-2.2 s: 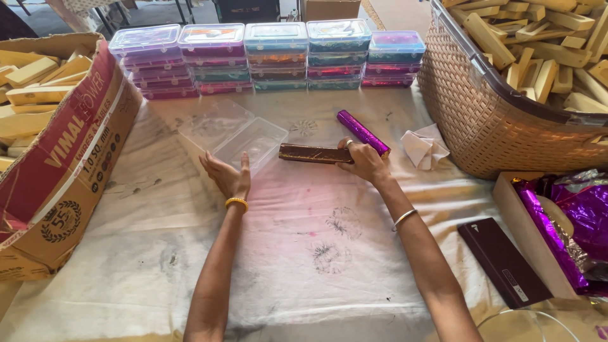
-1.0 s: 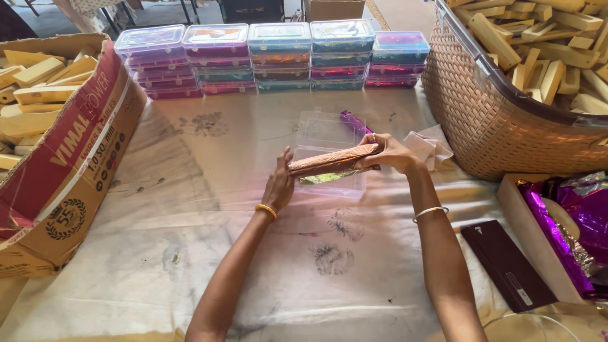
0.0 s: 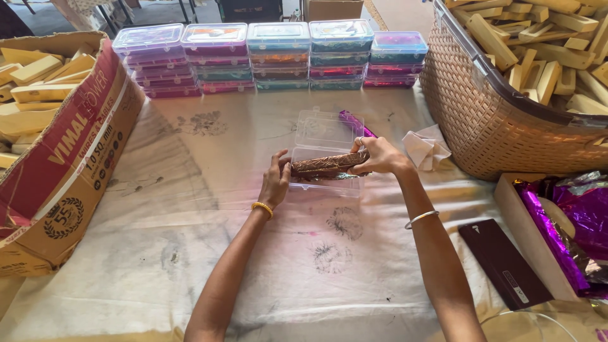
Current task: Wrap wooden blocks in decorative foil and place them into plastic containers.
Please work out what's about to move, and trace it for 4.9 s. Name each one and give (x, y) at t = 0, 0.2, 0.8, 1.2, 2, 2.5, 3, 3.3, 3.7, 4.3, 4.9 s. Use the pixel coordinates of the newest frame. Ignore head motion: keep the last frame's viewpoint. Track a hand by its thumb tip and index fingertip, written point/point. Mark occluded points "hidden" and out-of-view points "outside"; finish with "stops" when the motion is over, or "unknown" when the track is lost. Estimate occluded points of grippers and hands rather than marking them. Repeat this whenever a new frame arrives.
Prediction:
copper foil-wrapped block: (330, 165) (328, 166) (326, 167) (325, 168) (323, 171) (323, 159) (329, 159) (323, 153) (322, 153) (318, 149) (318, 149)
purple foil-wrapped block: (360, 129) (360, 129) (360, 129) (360, 129) (360, 129) (360, 129) (364, 135) (359, 133) (367, 137) (363, 124) (318, 163)
left hand: (287, 163)/(285, 149) (287, 163)/(285, 150) (287, 163)/(288, 153) (284, 163)/(286, 153) (292, 163)/(288, 154) (295, 165)/(288, 149) (317, 181)/(311, 162) (313, 174)/(300, 159) (312, 174)/(299, 160) (283, 153)/(275, 148) (282, 156)/(277, 148)
right hand: (353, 172)/(355, 154) (351, 173)/(353, 154) (350, 176)/(350, 159) (349, 176)/(350, 156) (329, 183)/(324, 159) (338, 156)/(331, 148) (375, 145)/(383, 140) (366, 155)/(376, 144) (376, 149)/(383, 146) (388, 135)/(390, 130) (342, 167)/(340, 158)

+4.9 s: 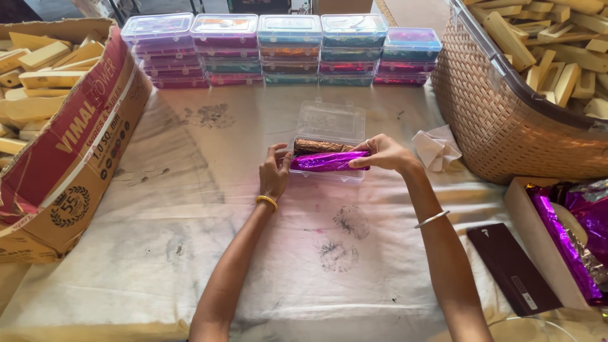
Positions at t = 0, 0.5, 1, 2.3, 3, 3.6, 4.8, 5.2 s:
left hand: (290, 153)/(285, 144) (290, 153)/(286, 146) (290, 153)/(285, 146) (295, 156)/(286, 144) (317, 169)/(308, 151) (322, 179)/(307, 153) (320, 178)/(313, 157) (320, 178)/(313, 156)
right hand: (350, 166)/(348, 156) (352, 174)/(347, 156) (351, 175)/(346, 156) (347, 167)/(343, 150) (345, 160)/(345, 155) (349, 130)/(358, 131) (360, 150)/(363, 129) (361, 160)/(356, 143)

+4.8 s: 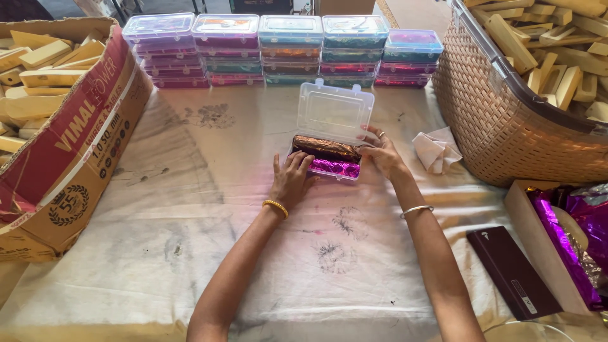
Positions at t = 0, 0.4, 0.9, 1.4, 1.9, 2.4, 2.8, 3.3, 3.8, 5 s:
clear plastic container with hinged lid: (328, 152) (326, 154) (325, 154) (326, 155) (334, 151) (336, 149) (405, 44) (411, 3) (417, 3) (417, 26)
left hand: (319, 176)/(312, 155) (319, 176)/(312, 154) (312, 164)/(296, 149) (300, 159)/(289, 152) (311, 171)/(302, 141) (322, 173)/(318, 151) (319, 183)/(322, 153) (317, 182)/(310, 148) (315, 177)/(312, 148) (312, 185)/(311, 166)
right hand: (359, 149)/(362, 127) (359, 158)/(355, 142) (359, 154)/(359, 150) (353, 182)/(354, 155) (347, 168)/(358, 141) (332, 165)/(329, 147) (400, 65)/(402, 50) (407, 16)/(402, 6) (415, 10)/(406, 6) (411, 34)/(413, 23)

